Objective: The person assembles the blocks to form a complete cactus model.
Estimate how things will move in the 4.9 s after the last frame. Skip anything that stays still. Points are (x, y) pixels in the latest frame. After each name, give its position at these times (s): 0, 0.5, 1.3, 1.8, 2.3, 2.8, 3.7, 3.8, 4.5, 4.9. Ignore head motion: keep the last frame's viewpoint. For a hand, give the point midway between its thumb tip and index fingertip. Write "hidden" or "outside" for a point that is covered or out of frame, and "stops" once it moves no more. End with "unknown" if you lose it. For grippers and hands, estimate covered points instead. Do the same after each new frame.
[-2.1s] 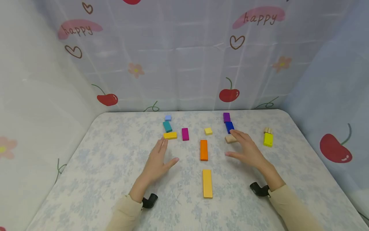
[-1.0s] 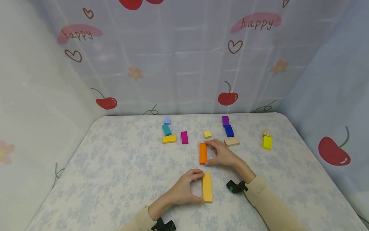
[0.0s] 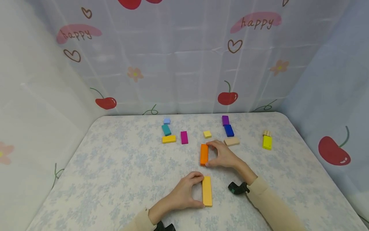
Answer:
orange block: (204, 155) (207, 163) stops
small pale yellow block: (207, 134) (207, 134) (207, 134) (207, 134) (207, 134) (207, 134) (207, 134) (207, 134) (205, 142) (204, 148)
left hand: (207, 191) (208, 192) (208, 192) (208, 192) (210, 181) unknown
right hand: (206, 154) (209, 162) (207, 163) (207, 164) (209, 158) (212, 133) (210, 133) (210, 133) (208, 142) (207, 148)

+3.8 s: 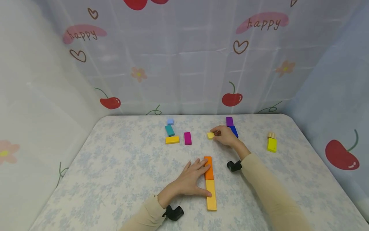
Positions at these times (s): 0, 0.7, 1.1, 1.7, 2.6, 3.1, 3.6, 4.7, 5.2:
small pale yellow block: (210, 135) (208, 144) (208, 150) (208, 153) stops
natural wood block: (236, 143) (236, 143) (236, 143) (236, 143) (236, 143) (236, 143) (235, 143) (234, 145) (230, 151)
right hand: (213, 135) (211, 144) (211, 150) (210, 153) (221, 146) (243, 138) (243, 142) (242, 145) (237, 151)

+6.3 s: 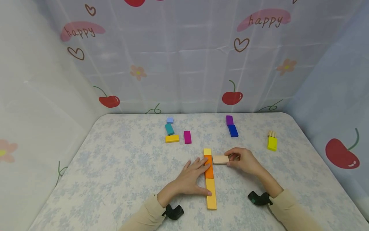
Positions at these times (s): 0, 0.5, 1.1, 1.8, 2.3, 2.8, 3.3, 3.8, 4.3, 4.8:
dark blue block: (233, 131) (233, 131) (233, 131) (232, 131) (231, 131) (231, 133) (229, 141) (226, 147) stops
right hand: (228, 159) (226, 161) (235, 139) (236, 128) (235, 131) (235, 133) (232, 140) (230, 147) (229, 150) (229, 150)

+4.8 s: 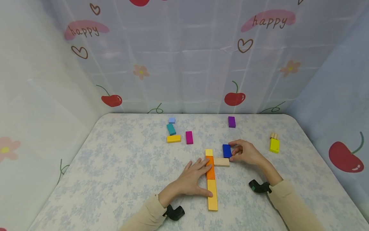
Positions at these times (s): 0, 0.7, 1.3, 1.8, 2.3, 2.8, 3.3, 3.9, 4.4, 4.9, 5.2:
purple block: (232, 122) (232, 122) (232, 122) (232, 122) (231, 122) (231, 123) (230, 125) (228, 131) (227, 135) (226, 137) (226, 138)
right hand: (230, 151) (231, 150) (237, 122) (235, 121) (235, 121) (235, 123) (234, 125) (231, 131) (230, 135) stops

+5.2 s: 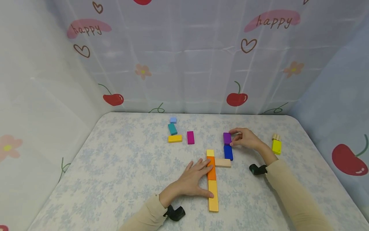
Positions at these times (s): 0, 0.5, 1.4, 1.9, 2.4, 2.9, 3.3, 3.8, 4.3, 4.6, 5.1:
right hand: (231, 138) (231, 139) (232, 137) (229, 150) (227, 154) stops

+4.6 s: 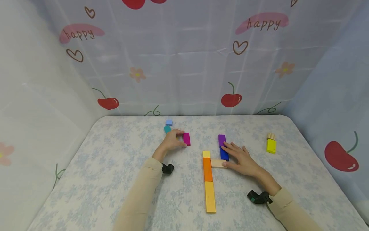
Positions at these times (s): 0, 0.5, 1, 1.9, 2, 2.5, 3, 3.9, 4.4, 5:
magenta block: (187, 139) (191, 135) (204, 140) (205, 144) stops
left hand: (187, 139) (192, 134) (205, 138) (207, 144) (207, 144) (207, 144) (207, 143) (211, 157) (210, 168) unknown

